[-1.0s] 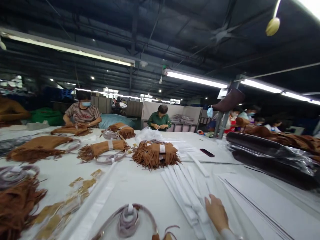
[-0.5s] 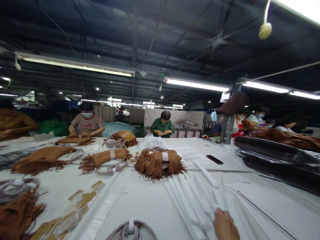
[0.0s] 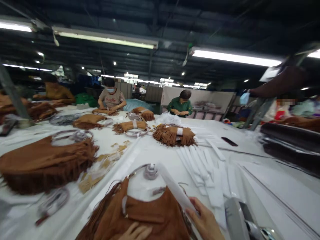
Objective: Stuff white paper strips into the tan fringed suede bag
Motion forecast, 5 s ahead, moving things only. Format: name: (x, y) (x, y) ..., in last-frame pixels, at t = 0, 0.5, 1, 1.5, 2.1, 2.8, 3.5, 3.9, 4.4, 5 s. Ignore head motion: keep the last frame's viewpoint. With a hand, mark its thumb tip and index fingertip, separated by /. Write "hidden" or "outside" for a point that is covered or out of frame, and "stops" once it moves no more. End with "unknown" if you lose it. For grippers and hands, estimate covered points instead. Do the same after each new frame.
white paper strip: (178, 192) (148, 224) outside outside outside outside (147, 234) (144, 239) (144, 239) outside
tan fringed suede bag: (142, 223) (137, 236) (136, 235) (140, 237) (139, 238) (139, 236) (141, 231) (140, 234) (141, 233) (140, 236)
left hand: outside outside outside outside outside outside (143, 234)/(145, 236) outside/(140, 236) outside/(137, 239) outside
right hand: (188, 208)/(185, 201) (167, 235)/(161, 226) outside/(148, 238) (170, 235)/outside outside outside (150, 236)/(151, 236) (150, 238)/(150, 238) outside/(151, 239) outside

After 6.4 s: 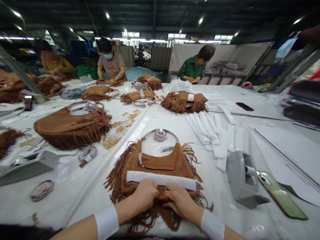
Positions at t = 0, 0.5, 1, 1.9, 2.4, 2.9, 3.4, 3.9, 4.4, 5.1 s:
white paper strip: (161, 180) (161, 180) (182, 157) (208, 174) stops
tan fringed suede bag: (158, 173) (157, 172) (158, 178) (158, 177) (158, 177) (158, 177) (158, 179) (157, 180) stops
left hand: (154, 195)/(153, 197) (154, 194)/(154, 196) (154, 194)/(154, 198) (156, 206)/(155, 204) (156, 202)/(155, 204) (157, 201)/(154, 196) (142, 212)/(145, 190) (141, 202)/(142, 191) (147, 204)/(147, 204) (152, 206)/(150, 199)
right hand: (164, 205)/(167, 200) (168, 191)/(167, 192) (191, 170)/(190, 171) (167, 208)/(166, 202) (170, 204)/(166, 206) (169, 205)/(171, 204) (173, 202)/(165, 202) (173, 203)/(165, 202) (170, 203)/(161, 199) (167, 203)/(164, 198)

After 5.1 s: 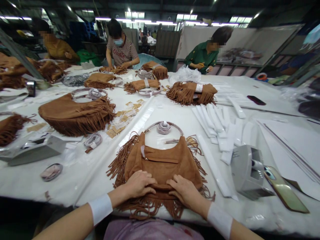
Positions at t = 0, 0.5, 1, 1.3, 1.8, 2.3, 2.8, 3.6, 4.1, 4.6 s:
white paper strip: (213, 165) (213, 165) (213, 165) (213, 165) (213, 165) (213, 165) (213, 165) (212, 161) (214, 158) (168, 167)
left hand: (157, 192)/(155, 186) (160, 199)/(156, 189) (166, 185)/(158, 185) (162, 179)/(157, 176) (149, 177)/(145, 180) (151, 174)/(152, 170) (156, 188)/(163, 176) (156, 187)/(164, 175) (157, 187)/(164, 174) (159, 186)/(162, 170)
right hand: (172, 190)/(169, 185) (175, 189)/(164, 187) (171, 187)/(168, 188) (170, 183)/(170, 181) (169, 180)/(171, 181) (168, 174)/(170, 178) (173, 172)/(175, 176) (207, 158)/(210, 156) (212, 156)/(213, 155) (176, 167)/(172, 167)

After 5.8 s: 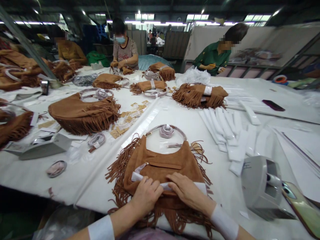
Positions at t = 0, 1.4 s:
left hand: (158, 190)/(159, 191) (162, 180)/(159, 180)
right hand: (169, 186)/(167, 181) (170, 178)/(172, 183)

